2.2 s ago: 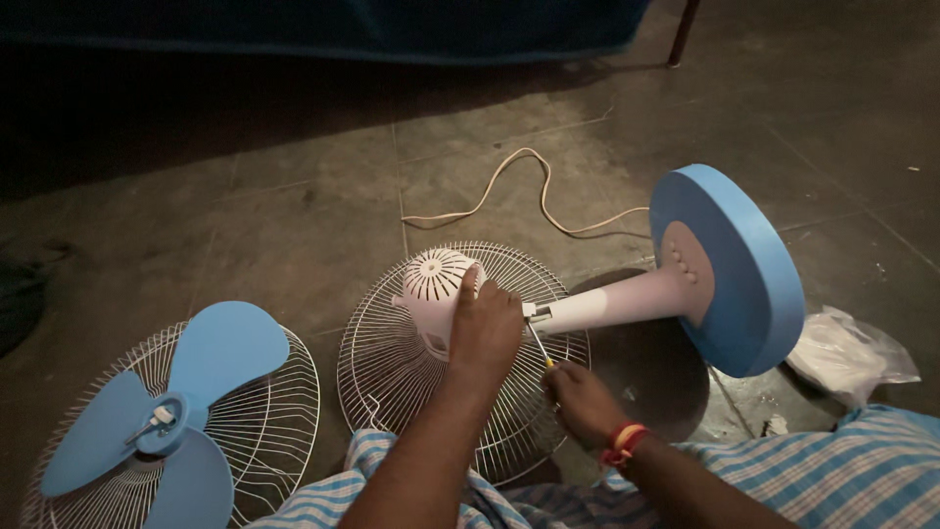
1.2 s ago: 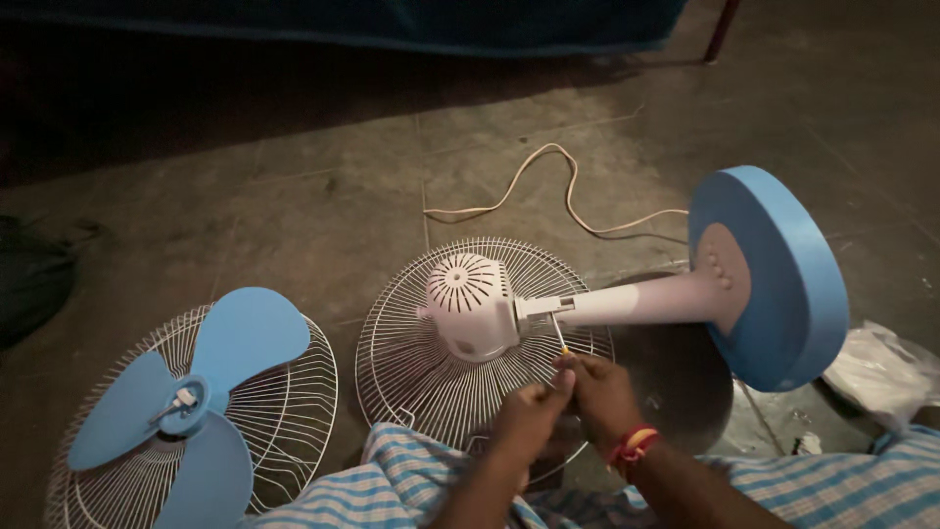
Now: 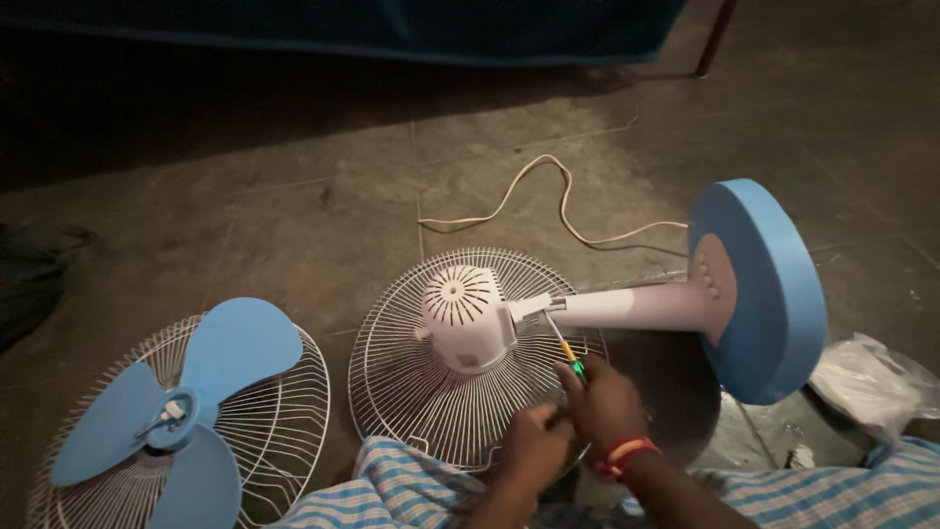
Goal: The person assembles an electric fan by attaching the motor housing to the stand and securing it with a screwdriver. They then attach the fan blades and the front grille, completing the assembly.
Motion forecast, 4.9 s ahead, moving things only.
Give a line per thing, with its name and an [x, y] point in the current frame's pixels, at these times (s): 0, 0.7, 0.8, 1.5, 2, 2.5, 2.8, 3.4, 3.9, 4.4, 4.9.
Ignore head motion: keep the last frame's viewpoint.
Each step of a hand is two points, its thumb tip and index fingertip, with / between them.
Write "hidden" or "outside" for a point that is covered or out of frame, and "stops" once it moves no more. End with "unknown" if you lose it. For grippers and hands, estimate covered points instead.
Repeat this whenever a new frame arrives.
screwdriver with green and yellow handle: [574, 363] [572, 372] [568, 369] [575, 386] [565, 385] [571, 393] [567, 393] [561, 394] [566, 391] [565, 395] [572, 387]
table fan body with blue base, white motor and rear grille: [595, 309] [601, 314] [599, 309] [603, 326] stops
left hand: [572, 419]/[576, 422] [538, 305]/[534, 314] [537, 301]/[535, 307] [532, 317]/[531, 321] [529, 312]/[528, 322] [536, 320]/[535, 327] [569, 352]/[551, 349] [556, 370]/[564, 378] [570, 372]/[573, 378] [542, 330]/[541, 318] [529, 307]/[528, 312]
right hand: [566, 371]/[577, 374] [579, 364]/[556, 378] [574, 369]/[560, 384] [563, 394]/[578, 400] [566, 382]/[547, 391] [550, 394]/[563, 389] [557, 396]/[563, 382] [570, 388]/[559, 402] [557, 401]/[574, 396] [568, 405]/[558, 420] [574, 391]/[568, 418]

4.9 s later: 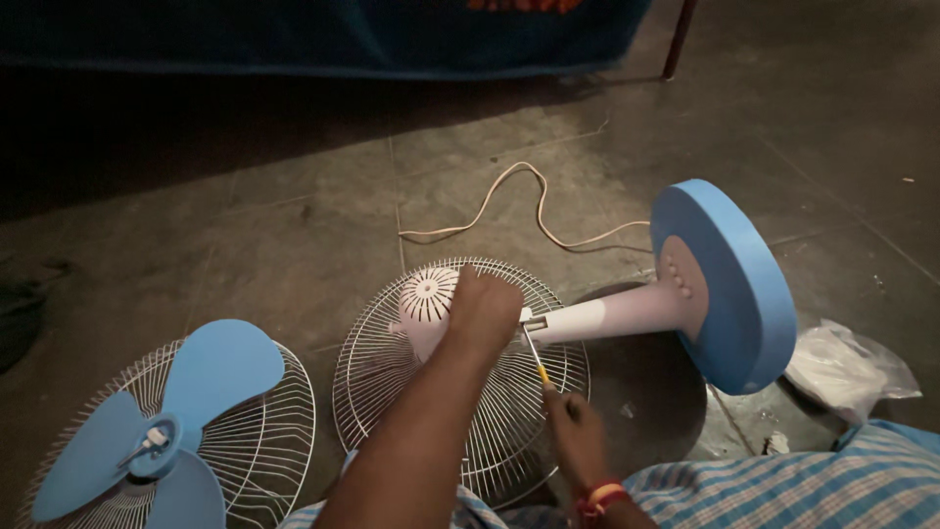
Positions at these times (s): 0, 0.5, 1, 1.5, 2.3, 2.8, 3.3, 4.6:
left hand: [502, 309]/[502, 314] [504, 321]/[504, 319] [506, 314]/[506, 317] [503, 313]/[505, 315] [503, 315]/[504, 319] [537, 381]/[533, 390] [535, 376]/[546, 385] [539, 438]/[498, 375]
right hand: [550, 388]/[546, 416] [552, 371]/[523, 400] [540, 388]/[553, 396] [538, 376]/[526, 395] [533, 389]/[550, 382] [536, 390]/[545, 372] [542, 386]/[558, 376] [546, 390]/[544, 391]

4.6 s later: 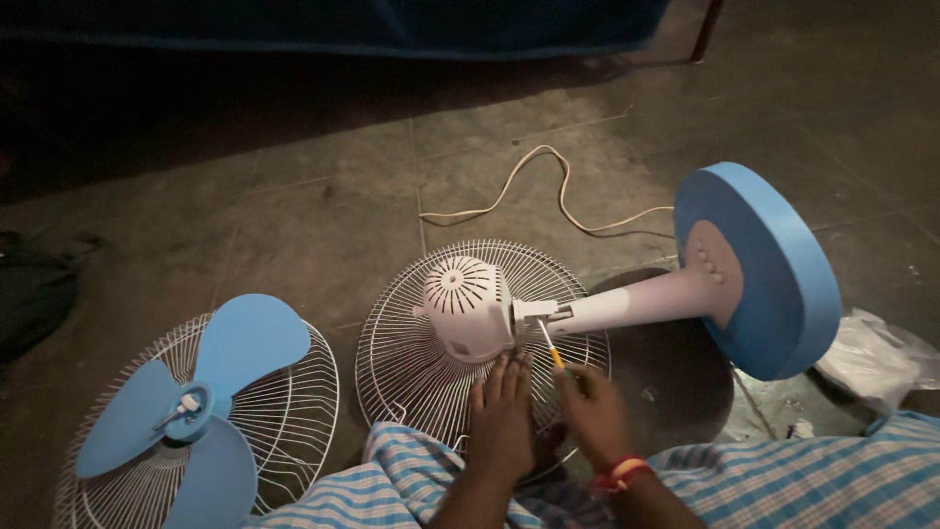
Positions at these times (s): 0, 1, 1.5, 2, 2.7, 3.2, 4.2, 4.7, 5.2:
screwdriver with green and yellow handle: [561, 367] [566, 393] [569, 379] [569, 375] [570, 376] [568, 376] [575, 380] [559, 374] [553, 378]
left hand: [558, 424]/[519, 361] [538, 310]/[537, 315] [533, 322]/[535, 320] [545, 331]/[544, 320] [538, 326]/[541, 318] [539, 327]/[541, 319] [558, 368]/[550, 364] [580, 448]/[578, 443] [575, 444]/[583, 438]

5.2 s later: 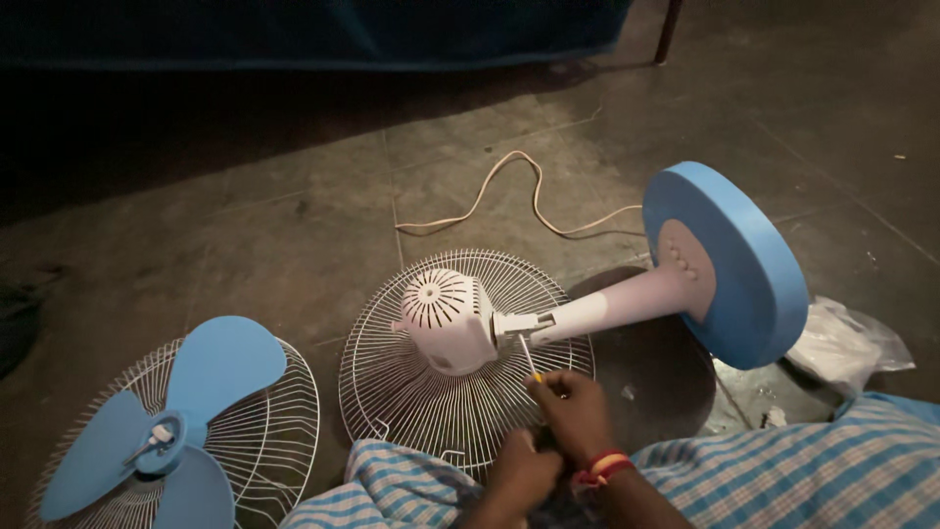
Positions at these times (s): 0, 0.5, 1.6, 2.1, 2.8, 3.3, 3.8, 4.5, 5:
screwdriver with green and yellow handle: [538, 381] [534, 379] [523, 381] [536, 379] [568, 284] [542, 293] [548, 295] [545, 301] [544, 309]
table fan body with blue base, white motor and rear grille: [580, 316] [580, 316] [580, 316] [580, 316] [586, 296] [568, 297] [573, 297] [575, 304] [574, 310]
left hand: [561, 446]/[570, 439] [543, 430]/[547, 419] [510, 409]/[532, 416] [529, 404]/[539, 414] [475, 302]/[423, 272] [481, 312]/[441, 257] [456, 342]/[414, 287] [461, 352]/[422, 300] [402, 321]/[398, 320]
right hand: [531, 378]/[534, 388] [542, 377]/[533, 375] [538, 380]/[520, 375] [523, 388]/[523, 389] [540, 313]/[563, 293] [528, 319]/[529, 299] [529, 319]/[527, 301] [535, 326]/[526, 307] [539, 332]/[527, 310]

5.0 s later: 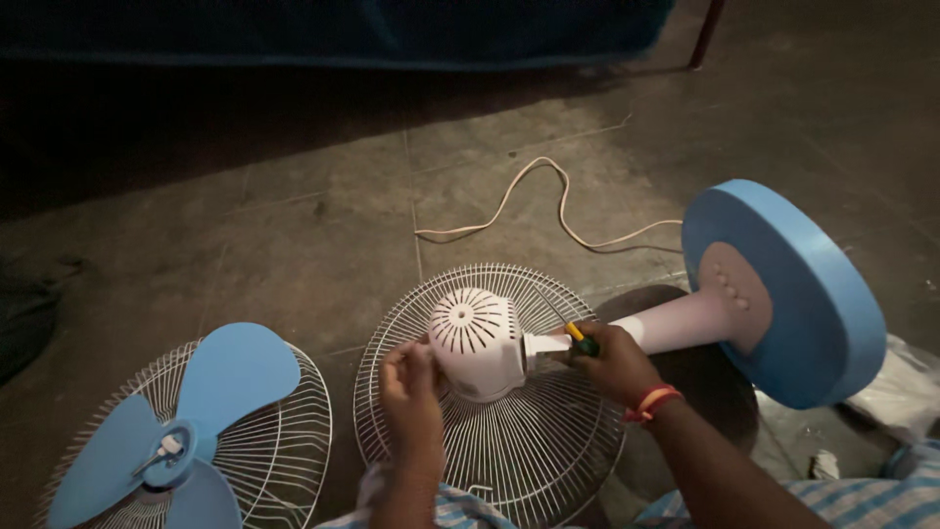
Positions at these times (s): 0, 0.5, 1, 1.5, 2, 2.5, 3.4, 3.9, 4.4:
screwdriver with green and yellow handle: [577, 336] [548, 294] [475, 274] [472, 282] [475, 282] [478, 282] [481, 277] [470, 281] [570, 334]
table fan body with blue base, white motor and rear grille: [611, 339] [613, 348] [605, 353] [599, 351] [601, 354] [599, 355] [598, 356] [596, 357] [610, 355]
left hand: [422, 347]/[416, 342] [433, 353]/[423, 347] [437, 377]/[423, 351] [445, 360]/[442, 361] [437, 355]/[434, 358] [430, 349]/[433, 350] [431, 368]/[428, 350] [440, 358]/[438, 353] [431, 353]/[432, 344]
right hand: [571, 362]/[557, 336] [519, 306]/[531, 292] [450, 295]/[480, 287] [451, 298]/[478, 288] [447, 301]/[481, 290] [449, 300]/[482, 293] [451, 296]/[487, 290] [448, 295]/[481, 288] [549, 343]/[555, 337]

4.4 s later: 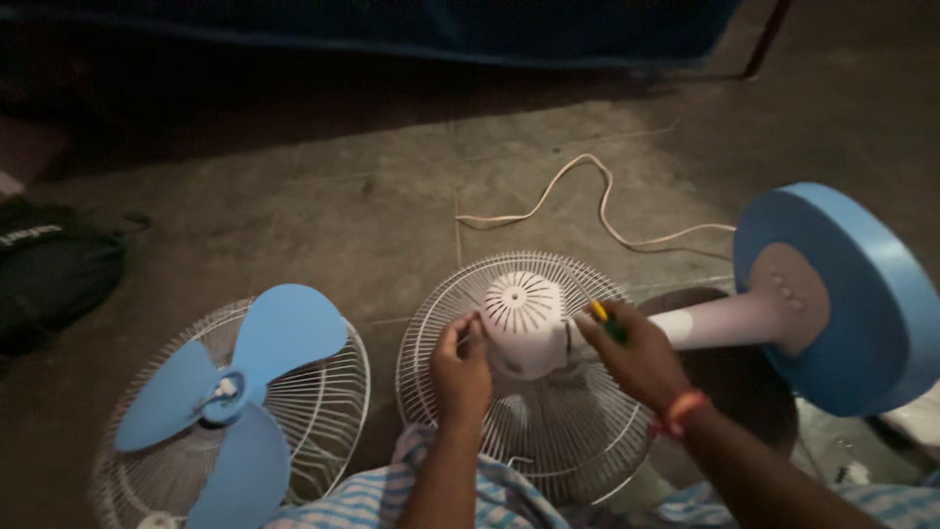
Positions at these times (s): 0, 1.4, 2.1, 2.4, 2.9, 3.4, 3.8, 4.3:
screwdriver with green and yellow handle: [605, 317] [592, 286] [499, 240] [480, 237] [506, 258] [508, 259] [510, 259] [516, 276]
table fan body with blue base, white motor and rear grille: [649, 332] [618, 284] [599, 308] [616, 310] stops
left hand: [473, 325]/[472, 318] [528, 321]/[494, 287] [528, 318]/[500, 285] [504, 298]/[496, 289] [517, 285]/[515, 276] [504, 291]/[506, 286] [519, 282]/[521, 280] [518, 289]/[509, 284]
right hand: [585, 323]/[589, 320] [590, 298]/[605, 282] [473, 239]/[478, 198] [460, 250]/[460, 210] [489, 226]/[474, 201] [477, 158]/[476, 220] [466, 165]/[465, 206] [474, 131]/[483, 188]

